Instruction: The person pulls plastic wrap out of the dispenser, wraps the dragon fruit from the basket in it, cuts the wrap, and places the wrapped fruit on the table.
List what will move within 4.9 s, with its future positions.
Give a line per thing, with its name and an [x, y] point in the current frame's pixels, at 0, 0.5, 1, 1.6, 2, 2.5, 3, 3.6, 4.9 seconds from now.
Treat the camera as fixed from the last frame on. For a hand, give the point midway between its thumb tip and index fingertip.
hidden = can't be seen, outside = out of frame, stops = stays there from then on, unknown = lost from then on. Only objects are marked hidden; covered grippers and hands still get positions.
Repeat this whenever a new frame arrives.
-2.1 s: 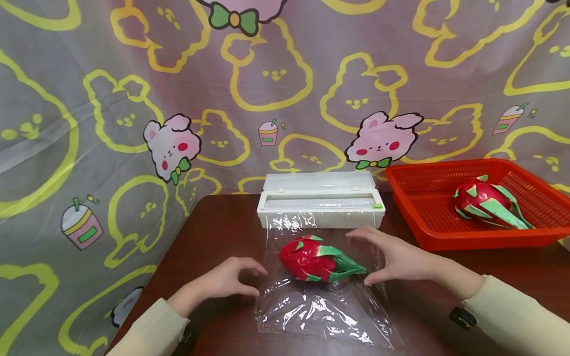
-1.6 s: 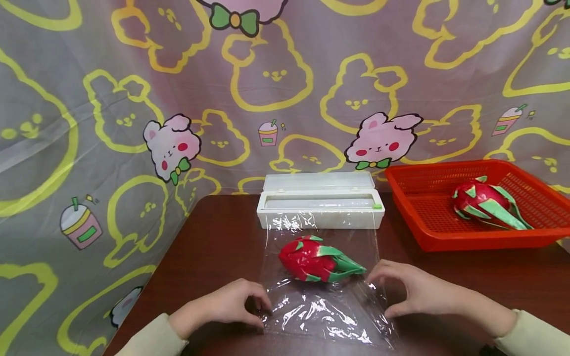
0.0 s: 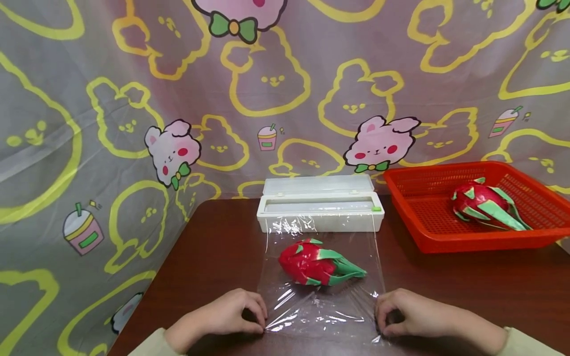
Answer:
clear plastic wrap sheet: [322, 290] [320, 281] [319, 267] [318, 255] stops
left hand: [264, 332] [261, 322] [260, 297] [273, 255] [279, 243] [288, 245] [289, 245] [289, 248] [290, 252]
right hand: [381, 334] [380, 317] [377, 287] [355, 253] [342, 243] [334, 247] [334, 248] [338, 247] [324, 259]

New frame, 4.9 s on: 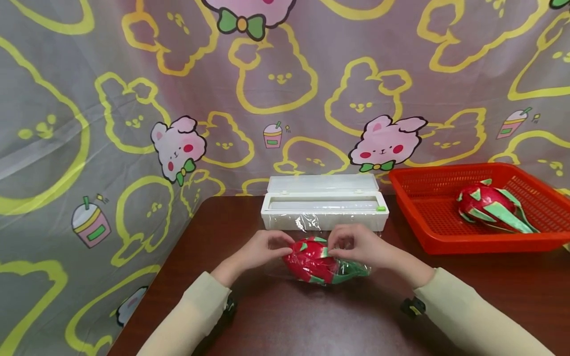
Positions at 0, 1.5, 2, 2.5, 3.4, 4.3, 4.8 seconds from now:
red and green dragon fruit: [321, 261] [321, 260] [321, 259] [321, 254] [323, 249] stops
clear plastic wrap sheet: [322, 254] [323, 253] [323, 252] [322, 248] [322, 244] stops
left hand: [294, 250] [301, 252] [301, 249] [302, 240] [305, 233] [309, 246] [308, 243]
right hand: [329, 258] [321, 247] [340, 247] [338, 249] [339, 240] [340, 237] [345, 230]

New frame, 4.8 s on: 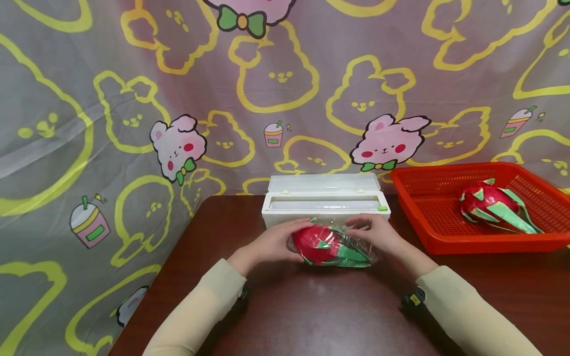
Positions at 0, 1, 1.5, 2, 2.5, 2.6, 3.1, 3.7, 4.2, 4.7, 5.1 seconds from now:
left hand: [309, 244] [309, 240] [312, 236] [311, 231] [316, 232] [316, 232] [317, 233] [316, 234] [291, 234] [286, 244] [289, 235]
right hand: [346, 230] [339, 243] [338, 244] [336, 236] [338, 235] [338, 235] [339, 235] [328, 235] stops

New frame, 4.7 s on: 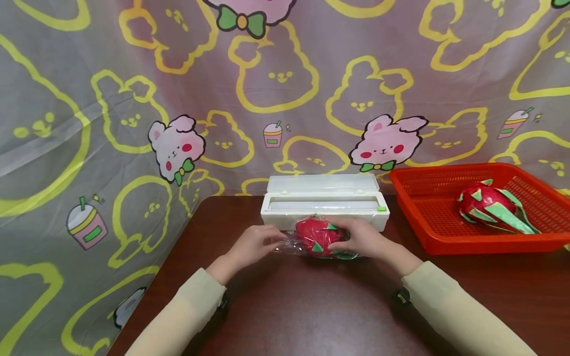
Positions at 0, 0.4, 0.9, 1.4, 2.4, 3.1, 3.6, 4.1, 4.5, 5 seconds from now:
clear plastic wrap sheet: [319, 237] [321, 237] [323, 236] [326, 237] [331, 238] stops
left hand: [284, 244] [288, 235] [301, 222] [307, 229] [318, 234] [318, 235] [318, 235] [320, 235] [320, 235] [319, 222]
right hand: [323, 235] [323, 235] [322, 235] [322, 236] [351, 230] [373, 248] [363, 246] [362, 246] [367, 233] [371, 211]

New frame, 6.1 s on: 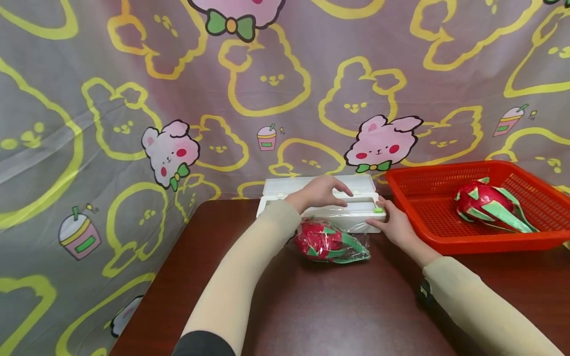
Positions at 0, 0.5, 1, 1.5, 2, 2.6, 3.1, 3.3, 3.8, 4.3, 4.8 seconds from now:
small green slide cutter: [378, 210] [378, 210] [378, 210] [378, 210] [379, 209] [379, 209] [375, 210] [372, 210] [369, 210] [365, 211] [352, 211]
left hand: [349, 201] [363, 203] [367, 206] [371, 208] [377, 210] [378, 211] [372, 210] [369, 210] [367, 210] [368, 211] [353, 213]

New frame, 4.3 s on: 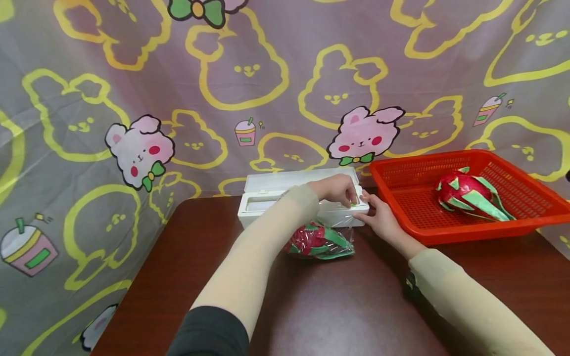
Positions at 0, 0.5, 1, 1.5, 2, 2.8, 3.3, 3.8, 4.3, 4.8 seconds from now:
small green slide cutter: [349, 207] [336, 207] [302, 207] [281, 209] [280, 210] [274, 210] [270, 210] [264, 211] [244, 211] [244, 211]
left hand: [352, 206] [336, 208] [302, 210] [282, 212] [280, 212] [274, 212] [270, 212] [265, 213] [245, 213] [245, 213]

